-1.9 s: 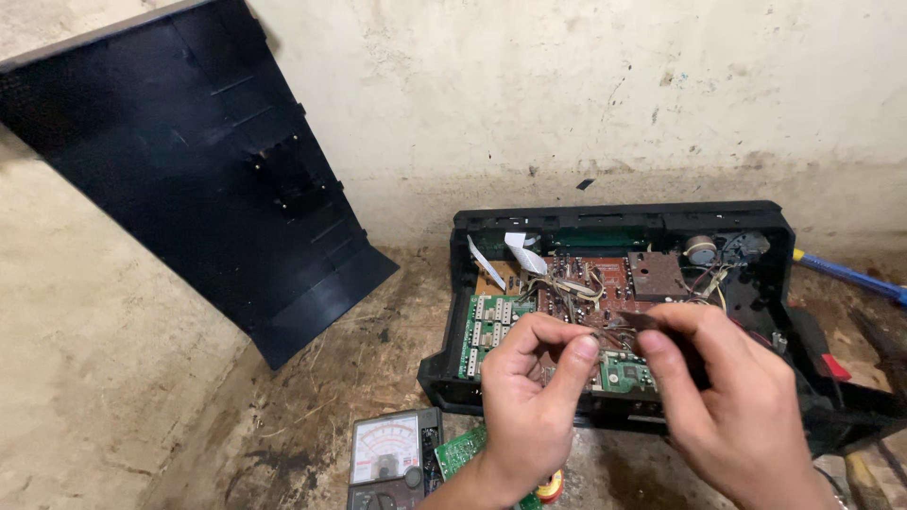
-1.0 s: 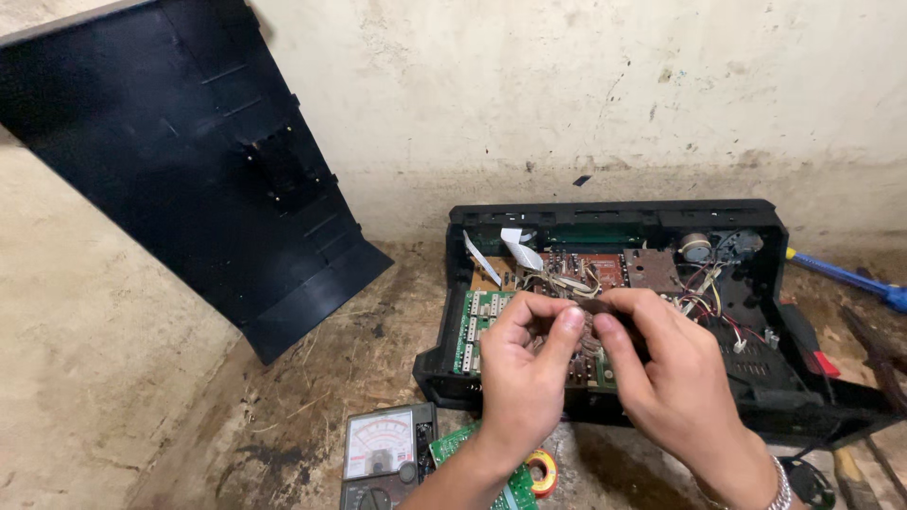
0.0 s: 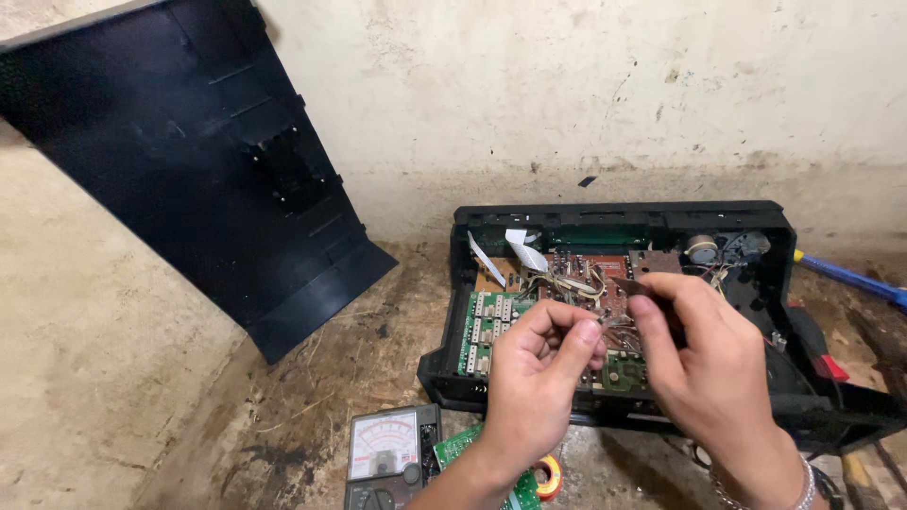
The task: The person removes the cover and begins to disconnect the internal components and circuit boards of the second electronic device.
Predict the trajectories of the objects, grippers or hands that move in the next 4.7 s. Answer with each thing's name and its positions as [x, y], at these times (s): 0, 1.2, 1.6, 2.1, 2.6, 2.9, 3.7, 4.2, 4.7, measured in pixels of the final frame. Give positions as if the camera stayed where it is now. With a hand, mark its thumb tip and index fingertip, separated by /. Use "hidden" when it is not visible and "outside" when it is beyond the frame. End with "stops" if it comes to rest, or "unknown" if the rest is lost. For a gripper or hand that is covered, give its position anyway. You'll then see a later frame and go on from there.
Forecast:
orange and black utility knife: [663, 307] [643, 339] [668, 335] [643, 345] [668, 328] [646, 350] [685, 330] [684, 304] [665, 335]
left hand: [594, 326]/[596, 329] [581, 322]/[586, 315] [596, 330]/[587, 312] [585, 325]/[585, 313] [579, 327]/[578, 318] [584, 326]/[582, 318] [586, 327]/[584, 320] [590, 335]/[588, 324] [595, 336]/[602, 330]
right hand: [641, 304]/[644, 288] [611, 339]/[612, 312] [640, 339]/[639, 312] [612, 335]/[605, 319] [642, 323]/[638, 311] [612, 331]/[609, 316] [657, 320]/[655, 307] [660, 303]/[657, 290] [634, 333]/[629, 318]

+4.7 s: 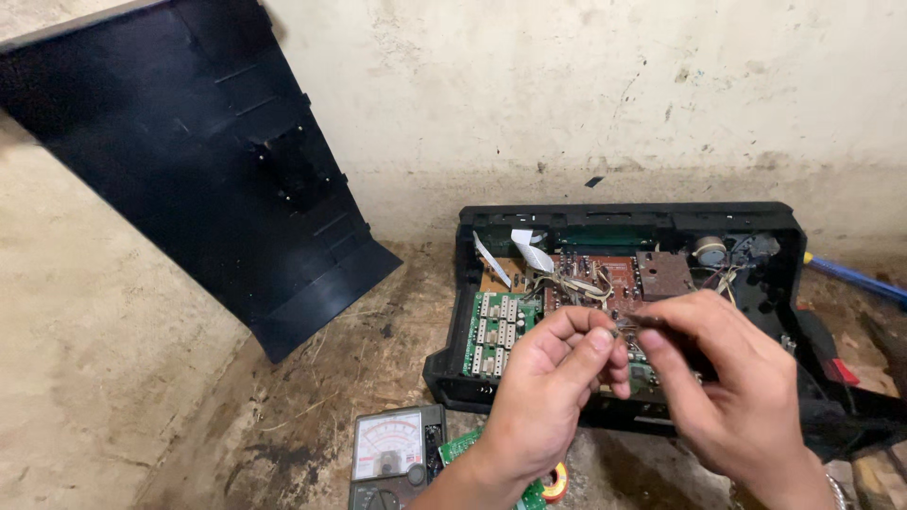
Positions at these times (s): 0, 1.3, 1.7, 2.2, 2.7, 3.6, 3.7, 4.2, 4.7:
orange and black utility knife: [677, 337] [660, 355] [663, 352] [715, 294] [654, 353] [659, 353] [661, 351] [700, 326] [653, 431]
small black electronic component: [615, 327] [607, 324] [599, 318] [616, 335] [600, 327] [609, 336] [611, 335] [632, 359] [563, 329]
left hand: [606, 338]/[613, 331] [594, 328]/[596, 321] [588, 326]/[591, 317] [605, 342]/[608, 338] [591, 336]/[588, 331] [598, 341]/[595, 339] [598, 340]/[598, 338] [620, 365]/[623, 356] [557, 334]/[567, 335]
right hand: [646, 335]/[641, 319] [644, 339]/[631, 320] [629, 329]/[622, 313] [696, 295]/[697, 280] [628, 340]/[622, 323] [632, 353]/[628, 336] [633, 347]/[632, 335] [673, 329]/[676, 304] [610, 425]/[605, 391]

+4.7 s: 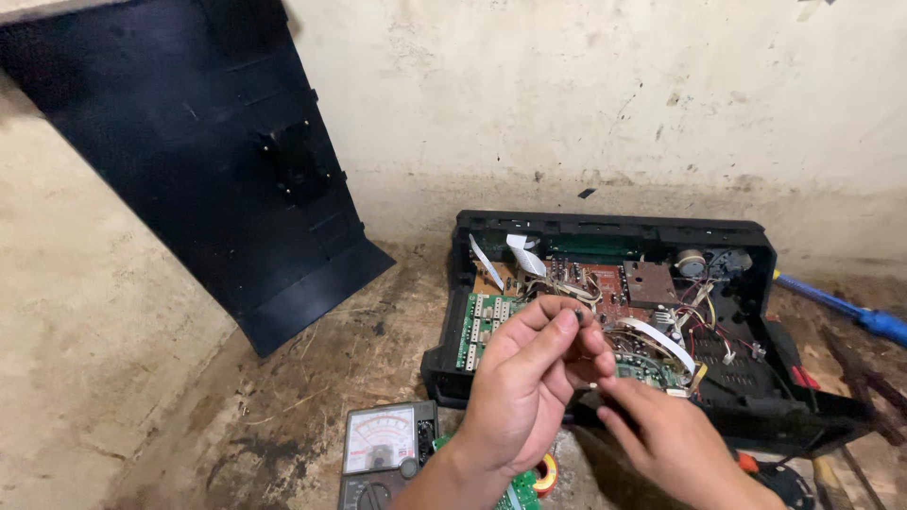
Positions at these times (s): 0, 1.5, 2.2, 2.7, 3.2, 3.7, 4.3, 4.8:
orange and black utility knife: [645, 422] [642, 455] stops
small black electronic component: [578, 316] [628, 342] [621, 360] [629, 361] [632, 360] [608, 334] [586, 306] [550, 272]
rusty needle-nose pliers: [855, 371] [855, 371] [855, 371] [855, 371] [855, 371] [855, 371] [860, 385] [710, 318]
left hand: [573, 321]/[582, 322] [621, 355]/[611, 328] [610, 353]/[610, 357] [616, 356]/[617, 357] [599, 345]/[617, 346] [600, 337]/[603, 332] [577, 313]/[580, 307] [543, 283]/[544, 275]
right hand: [603, 418]/[598, 387] [646, 335]/[634, 345] [635, 352]/[623, 365] [655, 350]/[641, 370] [651, 355]/[637, 369] [680, 364]/[669, 340] [835, 390]/[883, 399] [695, 346]/[696, 321]

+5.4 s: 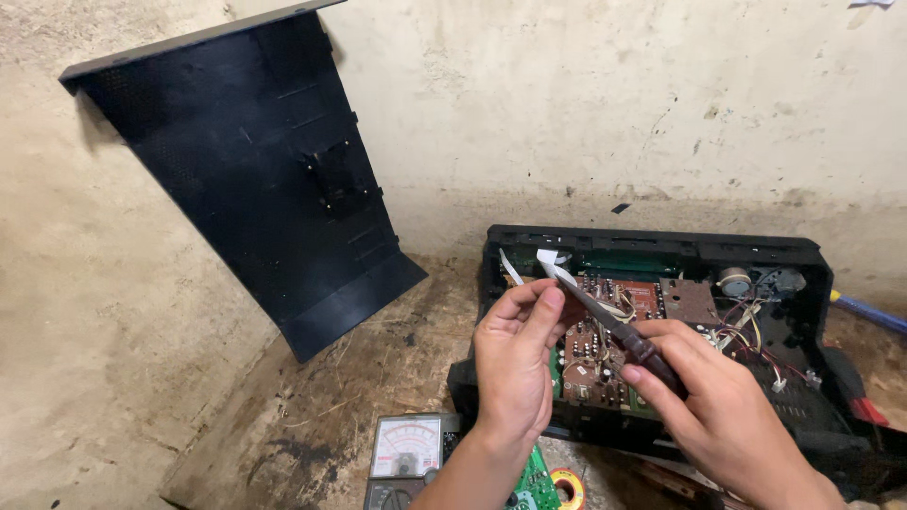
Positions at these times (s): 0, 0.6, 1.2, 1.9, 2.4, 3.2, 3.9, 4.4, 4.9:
small black electronic component: [558, 283] [556, 287] [542, 287] [538, 290] [553, 294] [549, 301] [550, 297] [553, 291] [548, 288]
rusty needle-nose pliers: [635, 344] [626, 342] [607, 348] [601, 365] [647, 354] [629, 356] [632, 356] [635, 355] [644, 345]
left hand: [556, 296]/[553, 286] [552, 294]/[549, 294] [542, 296]/[537, 291] [536, 300]/[522, 294] [558, 306]/[543, 271] [550, 308]/[523, 301] [552, 310]/[527, 289] [558, 307]/[552, 272] [544, 295]/[541, 286]
right hand: [629, 377]/[630, 354] [621, 377]/[641, 364] [601, 382]/[624, 366] [596, 394]/[581, 373] [641, 387]/[628, 349] [623, 391]/[646, 379] [628, 393]/[641, 384] [630, 391]/[639, 378] [642, 385]/[643, 370]

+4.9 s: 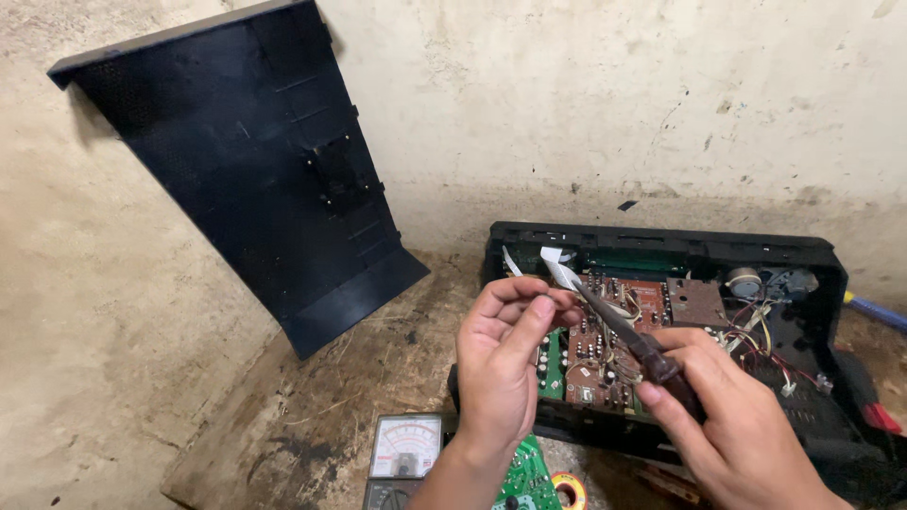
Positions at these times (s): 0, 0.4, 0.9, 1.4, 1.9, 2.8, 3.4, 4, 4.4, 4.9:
orange and black utility knife: [669, 482] [669, 482] [669, 482] [669, 482] [669, 482] [669, 482] [669, 482] [664, 488] outside [649, 406]
small black electronic component: [550, 293] [554, 301] [556, 299] [564, 297] [563, 307] [566, 311] [604, 330] [585, 311] [585, 315] [619, 332]
rusty needle-nose pliers: [651, 356] [635, 372] [634, 367] [643, 368] [647, 380] [740, 337] outside outside stops
left hand: [546, 301]/[543, 291] [557, 313]/[536, 299] [551, 308]/[545, 299] [538, 305]/[563, 297] [560, 318]/[556, 312] [560, 319]/[560, 312] [593, 333]/[592, 333] [578, 316]/[577, 322] [577, 317]/[579, 322] [610, 338]/[605, 336]
right hand: [647, 394]/[649, 378] [628, 404]/[624, 385] [625, 400]/[642, 387] [634, 400]/[640, 379] [639, 414]/[626, 383] [728, 370]/[724, 339] outside [674, 508]/[673, 465] [707, 507]/[710, 468] [642, 386]/[644, 337]

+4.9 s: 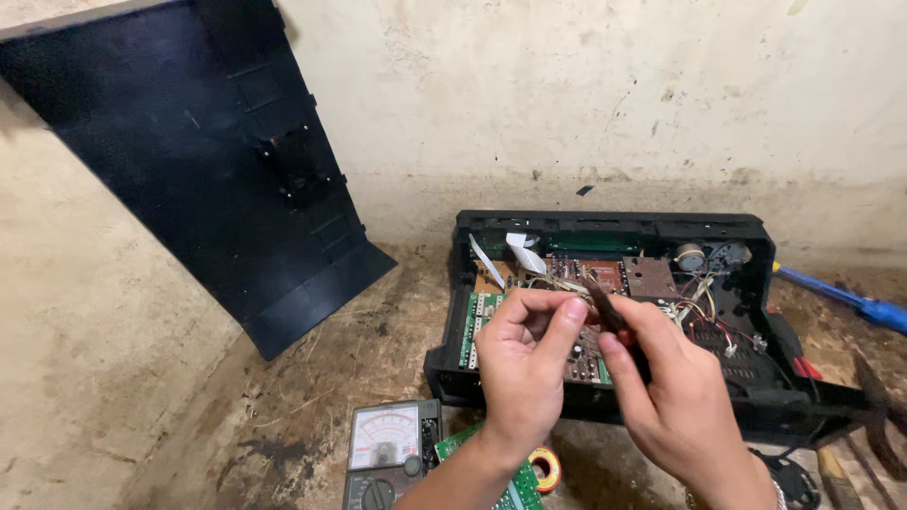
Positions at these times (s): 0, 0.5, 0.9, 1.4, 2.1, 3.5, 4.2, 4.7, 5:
orange and black utility knife: [624, 329] [688, 300] [647, 324] [647, 329] [674, 326] [666, 325] [721, 319] [708, 318] [686, 331]
small black electronic component: [585, 299] [569, 293] [578, 296] [583, 300] [583, 304] [596, 317] [627, 326] [632, 324] [620, 326]
left hand: [577, 305]/[572, 304] [562, 296]/[564, 298] [573, 300]/[572, 306] [576, 304]/[571, 307] [577, 305]/[572, 309] [590, 320]/[588, 320] [618, 327]/[614, 326] [627, 332]/[626, 315] [618, 324]/[618, 317]
right hand: [608, 348]/[607, 303] [653, 316]/[653, 275] [613, 336]/[602, 297] [611, 346]/[599, 301] [635, 346]/[623, 299] [629, 352]/[613, 304] [645, 336]/[658, 304] [644, 326]/[670, 300] [623, 335]/[643, 308]

